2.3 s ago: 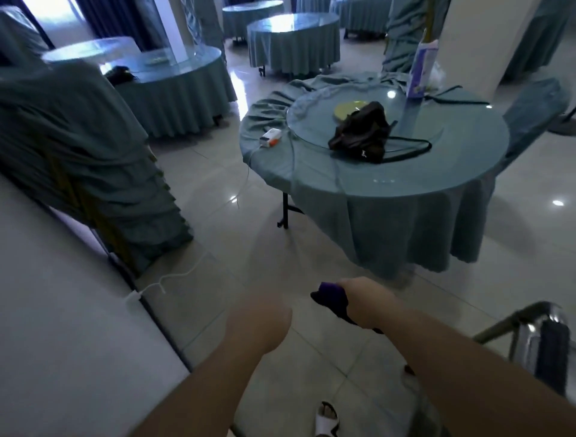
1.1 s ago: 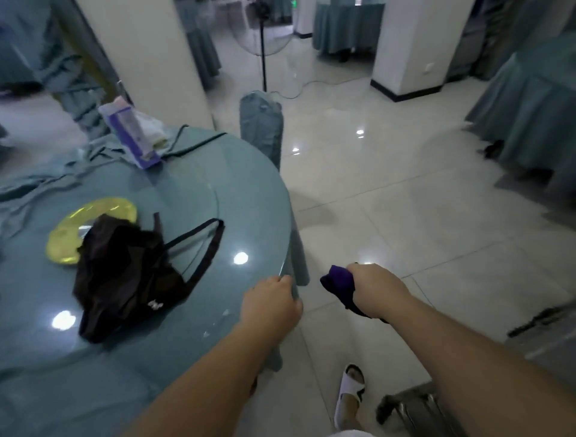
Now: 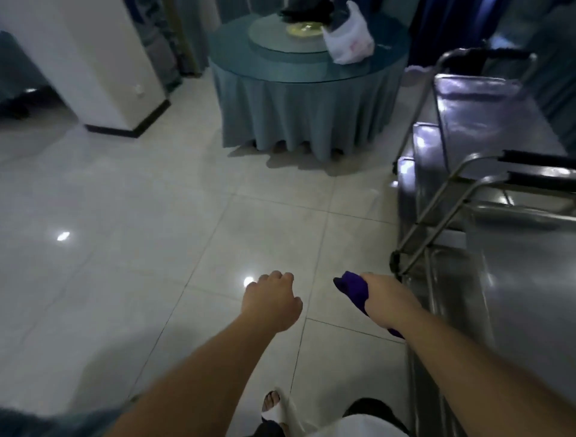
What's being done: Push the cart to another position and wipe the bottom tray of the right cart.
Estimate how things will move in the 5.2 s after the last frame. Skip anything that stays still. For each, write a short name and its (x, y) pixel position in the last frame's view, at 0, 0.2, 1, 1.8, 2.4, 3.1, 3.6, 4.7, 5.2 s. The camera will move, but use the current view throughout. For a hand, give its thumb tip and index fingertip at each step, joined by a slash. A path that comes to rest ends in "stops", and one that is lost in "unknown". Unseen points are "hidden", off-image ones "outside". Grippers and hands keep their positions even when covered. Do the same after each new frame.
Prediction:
purple cleaning cloth: (355, 290) (386, 274) (459, 219) (439, 236) (451, 251) (440, 253) (461, 261) (466, 262) (463, 253)
left hand: (296, 295)/(288, 280) (325, 263)/(320, 250) (425, 196)/(426, 191) (417, 209)/(421, 211) (435, 233)/(434, 231) (447, 231)/(444, 235) stops
right hand: (375, 299)/(366, 296) (383, 265)/(395, 285) (468, 230)/(462, 228) (437, 237)/(436, 239) (444, 255)/(452, 254) (426, 247)/(439, 250) (450, 251)/(464, 261) (459, 261)/(468, 267) (450, 248)/(461, 250)

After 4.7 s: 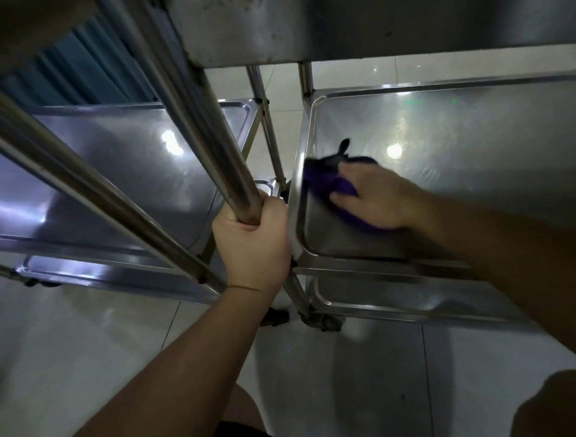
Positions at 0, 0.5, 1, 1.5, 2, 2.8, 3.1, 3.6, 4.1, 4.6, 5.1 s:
purple cleaning cloth: (331, 182) (304, 183) (359, 243) (396, 244) (501, 253) outside outside outside outside outside outside
left hand: (270, 204)/(265, 224) (275, 200)/(275, 215) (272, 202)/(275, 222) (287, 235)/(258, 228) (424, 268)/(395, 224) outside outside outside outside outside outside
right hand: (331, 194)/(338, 183) (292, 207)/(292, 188) (351, 292)/(343, 249) (386, 292)/(381, 250) (487, 301)/(482, 251) outside outside outside outside outside outside

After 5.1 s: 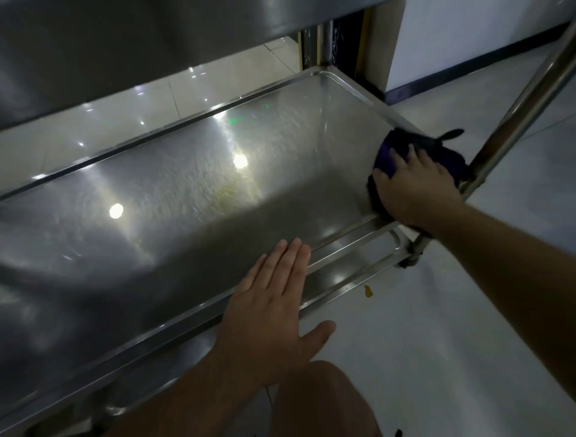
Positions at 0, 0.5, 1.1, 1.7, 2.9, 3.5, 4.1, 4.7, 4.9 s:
purple cleaning cloth: (409, 158) (395, 158) (261, 183) (300, 134) (300, 152) (186, 238) (107, 230) (116, 215) (59, 269)
left hand: (331, 317)/(302, 245) (331, 320)/(302, 247) (329, 319)/(302, 246) (331, 316)/(301, 244) (41, 340)/(22, 327) (33, 359)/(3, 338) (38, 353)/(3, 331) (33, 362)/outside (17, 372)/outside
right hand: (378, 167)/(393, 150) (374, 169)/(377, 155) (254, 206)/(245, 180) (278, 148)/(286, 138) (283, 160)/(292, 152) (178, 270)/(177, 237) (91, 257)/(98, 237) (84, 238)/(99, 211) (34, 296)/(47, 266)

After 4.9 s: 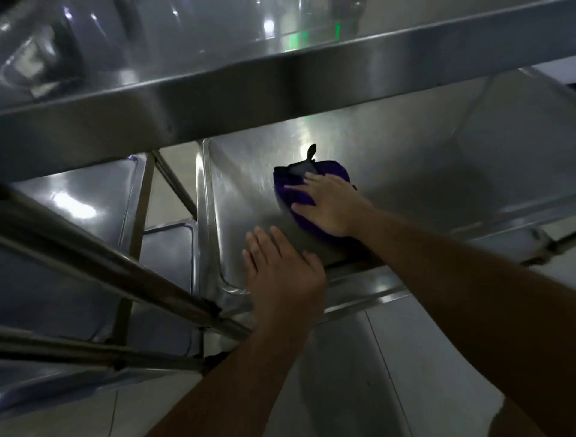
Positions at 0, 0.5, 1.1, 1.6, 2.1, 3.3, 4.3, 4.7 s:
purple cleaning cloth: (306, 187) (326, 212) (364, 263) (367, 364) (303, 314) (272, 274) (265, 297) (259, 279)
left hand: (300, 252)/(268, 229) (295, 252)/(266, 228) (294, 255)/(277, 244) (349, 341)/(342, 310) (267, 363)/(261, 375) (257, 323)/(262, 328) stops
right hand: (293, 203)/(287, 185) (316, 243)/(302, 210) (364, 286)/(347, 267) (370, 358)/(345, 345) (302, 306)/(297, 303) (257, 300)/(257, 274) (274, 320)/(256, 308) (251, 307)/(245, 284)

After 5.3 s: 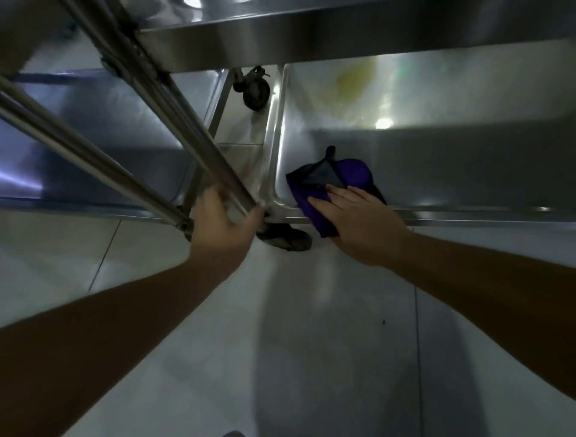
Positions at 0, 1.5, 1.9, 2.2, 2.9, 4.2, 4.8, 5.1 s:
purple cleaning cloth: (329, 187) outside outside outside outside outside outside outside
left hand: (261, 209)/(237, 200) outside outside outside outside (514, 228)/(505, 184) (367, 205)/(353, 172) (306, 195)/(289, 171)
right hand: (327, 232)/(314, 194) outside outside outside outside outside (540, 149)/(549, 124) (541, 144)/(566, 129)

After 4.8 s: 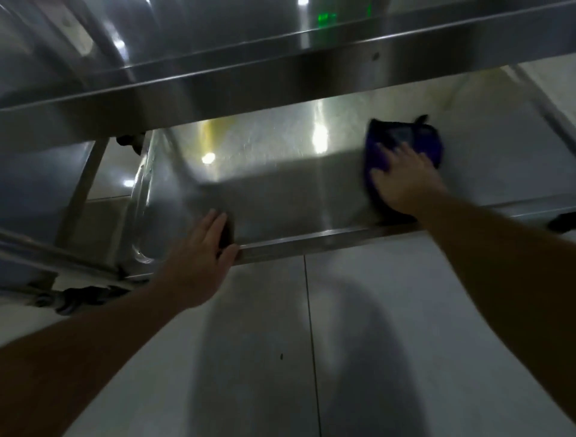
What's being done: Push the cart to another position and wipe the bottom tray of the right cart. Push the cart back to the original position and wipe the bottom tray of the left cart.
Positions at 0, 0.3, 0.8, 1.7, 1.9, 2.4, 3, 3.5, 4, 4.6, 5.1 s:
purple cleaning cloth: (400, 151) (418, 158) (286, 167) (207, 222) (225, 238) outside hidden hidden hidden hidden hidden
left hand: (233, 245)/(221, 213) (180, 243)/(165, 221) (178, 243)/(162, 216) (154, 232)/(154, 216) (174, 235)/(163, 217) (175, 416)/(171, 376) unknown
right hand: (376, 169)/(383, 145) (375, 165)/(396, 148) (267, 189)/(275, 164) (196, 271)/(196, 232) (238, 284)/(220, 254) outside unknown

